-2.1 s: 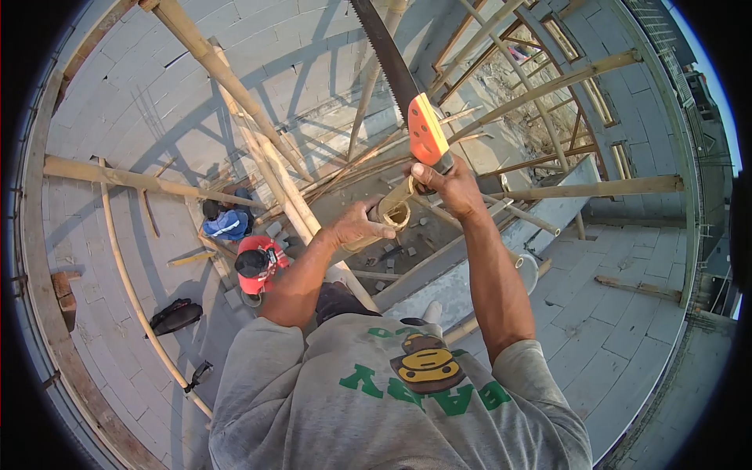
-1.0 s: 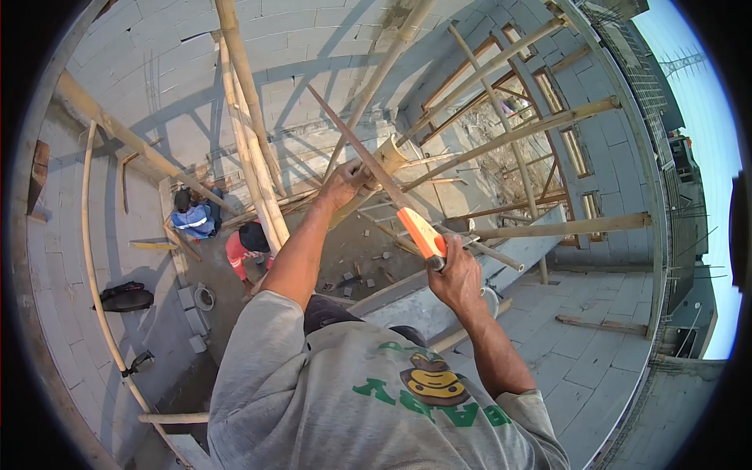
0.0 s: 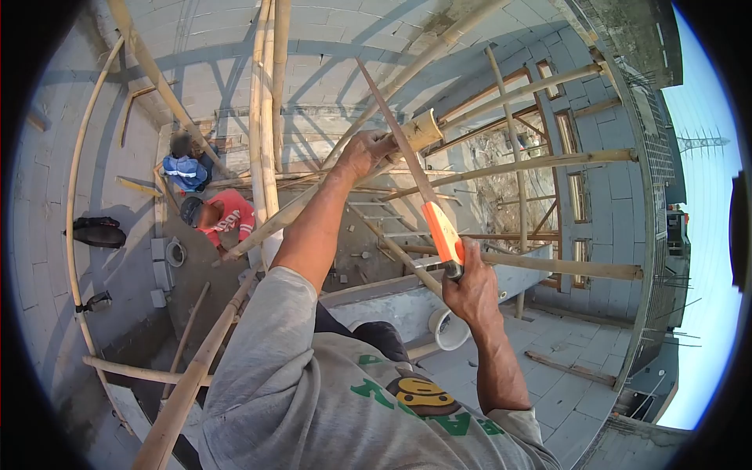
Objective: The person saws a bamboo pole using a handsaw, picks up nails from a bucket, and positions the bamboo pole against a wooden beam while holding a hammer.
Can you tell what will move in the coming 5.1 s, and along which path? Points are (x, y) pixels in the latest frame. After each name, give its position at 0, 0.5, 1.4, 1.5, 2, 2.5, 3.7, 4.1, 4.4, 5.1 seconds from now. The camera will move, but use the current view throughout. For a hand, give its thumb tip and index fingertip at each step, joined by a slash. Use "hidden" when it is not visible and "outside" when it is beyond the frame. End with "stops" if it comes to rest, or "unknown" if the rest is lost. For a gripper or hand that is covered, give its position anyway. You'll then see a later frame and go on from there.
handsaw with orange handle: (422, 183) (422, 181) (424, 194) (420, 183) (400, 145) (407, 160) (398, 156) (393, 150) (412, 185) (413, 195)
bamboo pole with notched end: (300, 207) (306, 209) (307, 204) (306, 204) (310, 201) (312, 203) (313, 197) stops
right hand: (452, 271)/(463, 241) (452, 267)/(465, 237) (448, 282)/(462, 254) (448, 269)/(462, 240) (434, 233)/(446, 205) (436, 250)/(450, 220) (429, 243)/(437, 214) (429, 235)/(435, 207) (440, 272)/(450, 244) (435, 286)/(449, 256)

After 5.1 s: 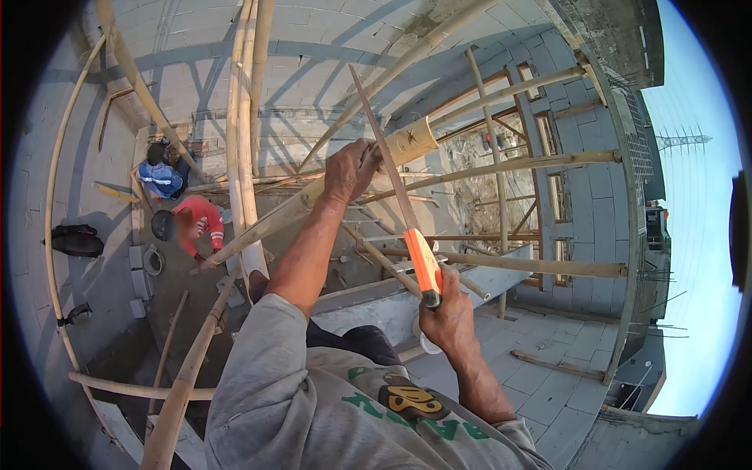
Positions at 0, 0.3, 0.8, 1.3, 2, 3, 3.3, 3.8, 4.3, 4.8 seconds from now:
handsaw with orange handle: (403, 202) (405, 175) (403, 178) (410, 187) (393, 157) (399, 178) (402, 176) (397, 176) (403, 194) (408, 196)
left hand: (382, 150)/(371, 150) (394, 170)/(371, 148) (388, 177)/(368, 152) (389, 177)/(367, 153) (390, 181)/(369, 158) (389, 180)/(370, 150) (393, 183)/(370, 154) (381, 152)/(376, 154) stops
right hand: (428, 296)/(442, 265) (435, 272)/(445, 243) (436, 271)/(446, 238) (439, 281)/(449, 251) (427, 249)/(437, 219) (430, 269)/(442, 241) (434, 265)/(444, 236) (430, 264)/(441, 237) (430, 284)/(443, 256) (436, 286)/(447, 259)

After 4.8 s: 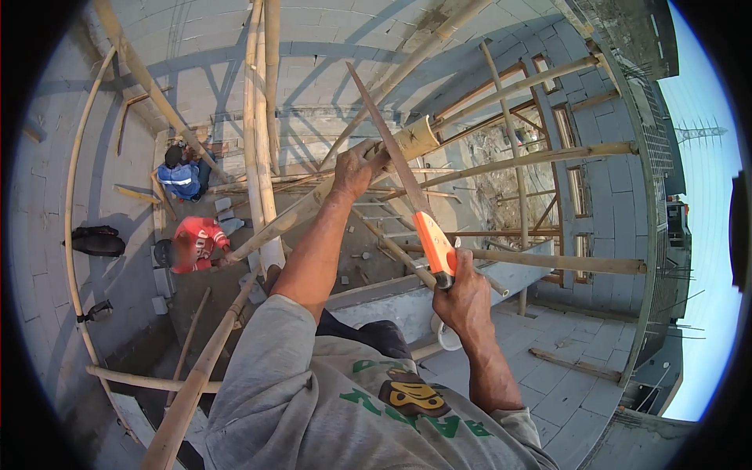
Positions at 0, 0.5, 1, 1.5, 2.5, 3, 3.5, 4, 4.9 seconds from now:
handsaw with orange handle: (414, 190) (400, 168) (390, 145) (399, 164) (424, 232) (429, 219) (396, 156) (424, 229) (395, 158)
left hand: (390, 149)/(381, 150) (392, 152)/(383, 154) (395, 148)/(381, 150) (395, 151)/(380, 154) (394, 149)/(376, 151) (400, 179)/(379, 142) (398, 175)/(377, 152) (399, 180)/(378, 150) (398, 181)/(379, 158)
right hand: (443, 280)/(453, 253) (435, 251)/(446, 230) (429, 234)/(440, 209) (431, 252)/(444, 226) (445, 314)/(460, 290) (456, 310)/(467, 287) (431, 248)/(441, 222) (442, 305)/(455, 280) (424, 250)/(439, 227)

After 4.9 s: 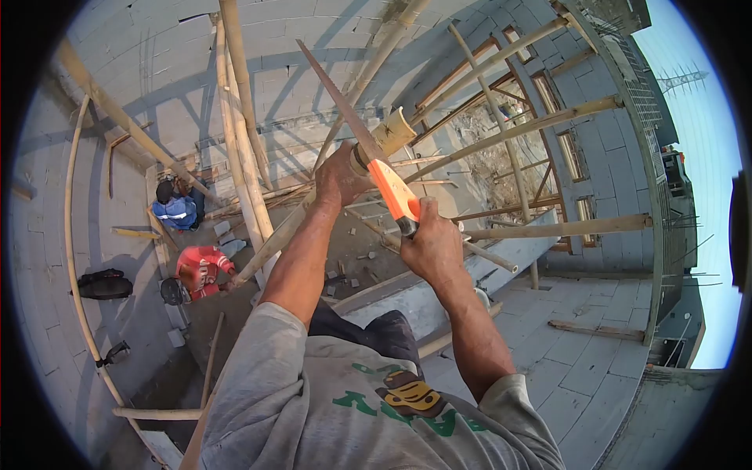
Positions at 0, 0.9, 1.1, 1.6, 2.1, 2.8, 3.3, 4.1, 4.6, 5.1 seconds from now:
handsaw with orange handle: (370, 149) (415, 208) (382, 159) (405, 192) (396, 205) (398, 221) (400, 229) (377, 196) (384, 206) (406, 240)
bamboo pole with notched end: (297, 219) (293, 209) (296, 211) (292, 208) (299, 207) (295, 223) (299, 228) stops
left hand: (379, 172)/(356, 153) (376, 169)/(364, 144) (375, 178)/(364, 154) (374, 167)/(357, 145) (375, 165)/(351, 150) (376, 202)/(366, 172) (374, 198)/(362, 172) (379, 209)/(364, 175) (380, 197)/(362, 172) (378, 201)/(365, 170)
right hand: (416, 237)/(428, 211) (458, 290)/(465, 268) (430, 239)/(437, 215) (442, 277)/(452, 254) (430, 300)/(444, 273) (435, 319)/(445, 294) (439, 323)/(450, 299) (421, 289)/(432, 263) (427, 300)/(441, 275) (445, 336)/(460, 310)

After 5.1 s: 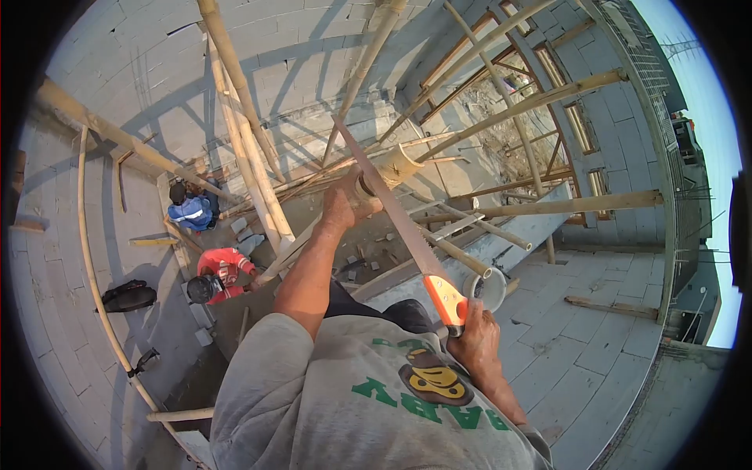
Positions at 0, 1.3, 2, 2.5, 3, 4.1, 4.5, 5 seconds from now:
handsaw with orange handle: (412, 237) (370, 165) (326, 160) (484, 124) (428, 91) (451, 100) (365, 158) (372, 155)
bamboo pole with notched end: (310, 235) (310, 233) (348, 157) (351, 157) (350, 165) (339, 170) (305, 203) (301, 213)
left hand: (384, 201)/(369, 171) (369, 178)/(344, 158) (367, 175)/(357, 149) (377, 171)/(352, 134) (370, 105)/(379, 129) (346, 150)/(331, 128) (370, 164)/(345, 140) (369, 156)/(346, 135)
right hand: (454, 326)/(467, 302) (420, 242)/(433, 219) (388, 248)/(400, 216) (451, 198)/(471, 198) (381, 123)/(394, 138) (424, 180)/(436, 171) (426, 238)/(429, 203) (428, 231)/(431, 204)

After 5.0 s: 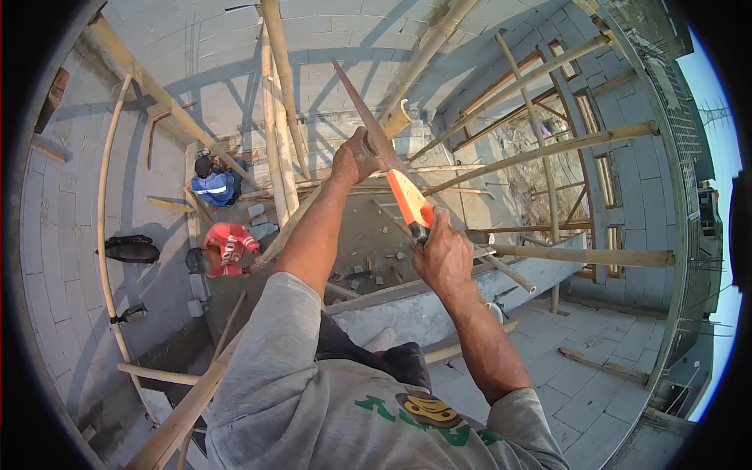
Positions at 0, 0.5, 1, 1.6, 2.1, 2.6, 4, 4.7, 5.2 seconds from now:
handsaw with orange handle: (388, 157) (396, 170) (391, 163) (414, 198) (384, 140) (414, 192) (392, 178) (380, 165) (375, 159)
bamboo pole with notched end: (311, 202) (318, 195) (320, 198) (319, 197) (321, 198) (323, 193) (347, 204) (319, 188) (318, 193)
left hand: (388, 162)/(370, 137) (389, 160)/(370, 136) (397, 156)/(375, 139) (393, 158)/(376, 137) (396, 163)/(379, 143) (397, 166)/(379, 141) (395, 203)/(401, 185) (382, 172)/(372, 155) (381, 172)/(374, 146)
right hand: (428, 243)/(436, 216) (433, 259)/(441, 221) (424, 245)/(437, 214) (438, 277)/(449, 255) (418, 210)/(428, 191) (434, 276)/(447, 259) (380, 265)/(413, 246) (402, 251)/(416, 229) (396, 244)/(412, 224)

